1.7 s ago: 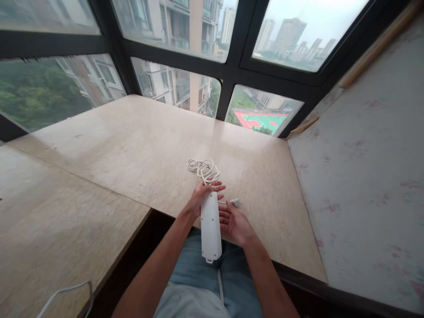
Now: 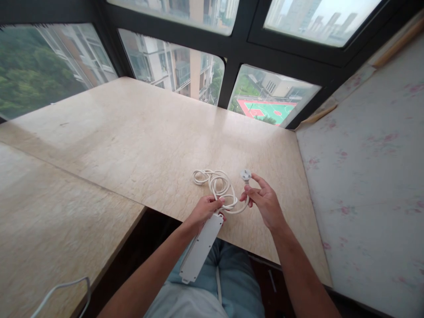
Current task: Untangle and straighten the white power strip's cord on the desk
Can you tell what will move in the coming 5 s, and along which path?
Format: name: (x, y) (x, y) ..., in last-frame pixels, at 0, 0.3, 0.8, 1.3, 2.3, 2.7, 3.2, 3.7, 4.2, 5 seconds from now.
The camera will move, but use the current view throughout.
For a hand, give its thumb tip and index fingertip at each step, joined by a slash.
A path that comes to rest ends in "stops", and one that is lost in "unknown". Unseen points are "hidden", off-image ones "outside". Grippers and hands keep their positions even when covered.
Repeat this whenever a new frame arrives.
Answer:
white power strip with cord: (201, 247) (206, 250) (208, 249) (209, 248) (207, 240) (203, 231) (203, 230) (201, 225) (212, 220) (156, 198)
left hand: (229, 197)/(227, 204) (228, 198)/(227, 203) (225, 200)/(225, 202) (229, 205)/(228, 202) (226, 198)/(228, 203) (224, 189)/(226, 192) (228, 193)/(231, 191) (224, 181)/(226, 183) (215, 173)/(222, 173) (199, 181)/(199, 178)
right hand: (245, 186)/(246, 175) (235, 194)/(231, 194) (229, 199)/(226, 199) (235, 203)/(229, 198) (239, 205)/(236, 209) (235, 193)/(228, 190) (240, 196)/(231, 196) (225, 189)/(225, 194) (225, 182)/(224, 179) (240, 171)/(237, 171)

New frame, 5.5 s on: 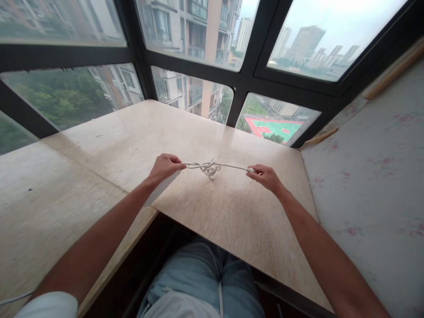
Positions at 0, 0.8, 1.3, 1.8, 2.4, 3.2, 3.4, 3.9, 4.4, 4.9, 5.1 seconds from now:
white power strip with cord: (162, 187) (152, 184) (146, 186) stops
left hand: (187, 167)/(182, 169) (164, 162)/(161, 162) (156, 158)/(157, 160) (184, 153)/(187, 149) (256, 203)/(259, 203) (255, 206)/(259, 207) (254, 204)/(258, 204) stops
right hand: (247, 174)/(246, 172) (197, 177)/(198, 172) (183, 188)/(185, 169) (233, 187)/(232, 179) (299, 215)/(295, 212) (296, 217)/(292, 213) stops

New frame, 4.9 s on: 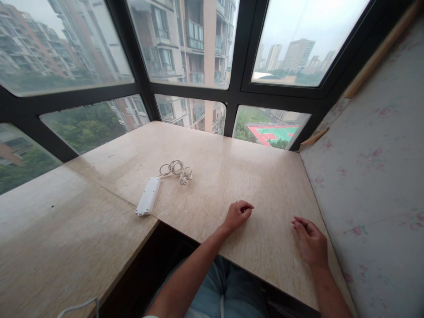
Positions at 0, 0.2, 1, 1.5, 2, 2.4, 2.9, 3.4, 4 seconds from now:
white power strip with cord: (148, 195) (148, 195) (148, 195) (150, 202) (159, 200) (189, 189) (203, 195) (201, 196) (203, 192)
left hand: (249, 210)/(253, 209) (249, 210)/(253, 209) (206, 189)/(208, 187) (176, 171)/(170, 161) (193, 167)/(189, 168) (236, 177)/(232, 175) (254, 195)/(249, 189) (243, 191)/(245, 186) (243, 190)/(245, 186)
right hand: (295, 221)/(294, 218) (295, 221)/(294, 218) (295, 221)/(294, 218) (294, 222)/(294, 219) (294, 221)/(294, 218) (295, 220)/(292, 217) (294, 219)/(291, 217) (267, 228)/(274, 213) (295, 201)/(296, 197)

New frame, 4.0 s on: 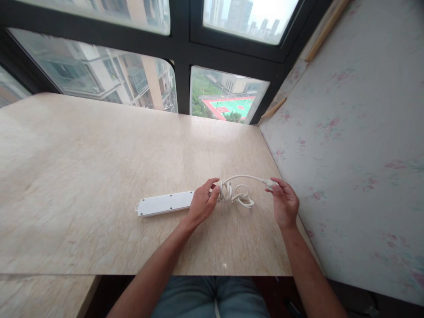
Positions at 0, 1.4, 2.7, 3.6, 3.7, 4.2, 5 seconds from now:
white power strip with cord: (166, 203) (172, 196) stops
left hand: (219, 187)/(220, 181) (215, 201)/(225, 185) (213, 192)/(212, 181) (208, 189)/(210, 182) (208, 189)/(210, 182) (207, 190)/(207, 184) (214, 187)/(214, 185)
right hand: (275, 187)/(273, 180) (236, 149)/(236, 160) (230, 165)/(224, 170) (220, 182)/(218, 181) (221, 181)/(219, 180) (225, 180)/(226, 182) (220, 181)/(229, 186)

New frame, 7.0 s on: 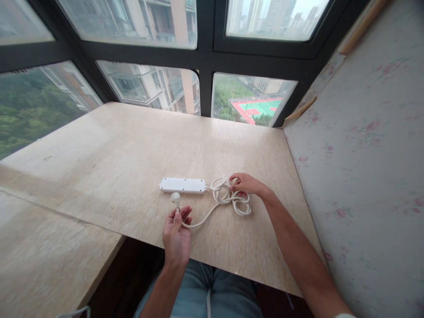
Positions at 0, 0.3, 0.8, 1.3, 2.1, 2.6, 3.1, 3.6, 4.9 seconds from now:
white power strip with cord: (183, 185) (183, 186) (184, 186) (184, 185) (173, 182) (172, 182) (172, 182) (172, 183) (159, 179)
left hand: (180, 211)/(178, 212) (187, 215)/(184, 213) (189, 214)/(183, 228) (224, 198)/(234, 188) (208, 190)/(212, 187) (209, 191)/(216, 187) unknown
right hand: (231, 190)/(229, 184) (234, 187)/(231, 186) (243, 179)/(241, 174) (238, 189)/(233, 192) (259, 168)/(258, 168) (267, 177)/(259, 170) (226, 179)/(220, 179) (238, 168)/(237, 170) (286, 150)/(286, 151)

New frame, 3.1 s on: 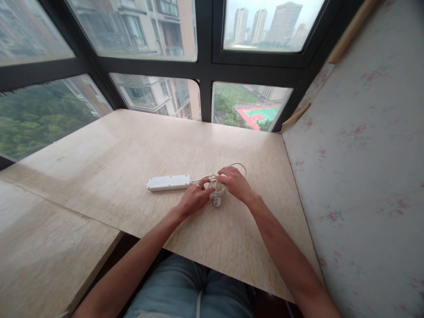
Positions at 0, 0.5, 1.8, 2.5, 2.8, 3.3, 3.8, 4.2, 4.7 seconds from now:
white power strip with cord: (169, 182) (169, 182) (157, 178) (144, 175) (145, 175) (145, 173) (145, 174) (143, 175) (142, 174)
right hand: (220, 181)/(215, 180) (232, 170)/(231, 172) (278, 153)/(277, 154) (255, 165)/(251, 165) (252, 170)/(253, 170) (260, 151)/(260, 152) (233, 167)/(234, 166) (210, 183)/(209, 182) (209, 186)/(211, 189)

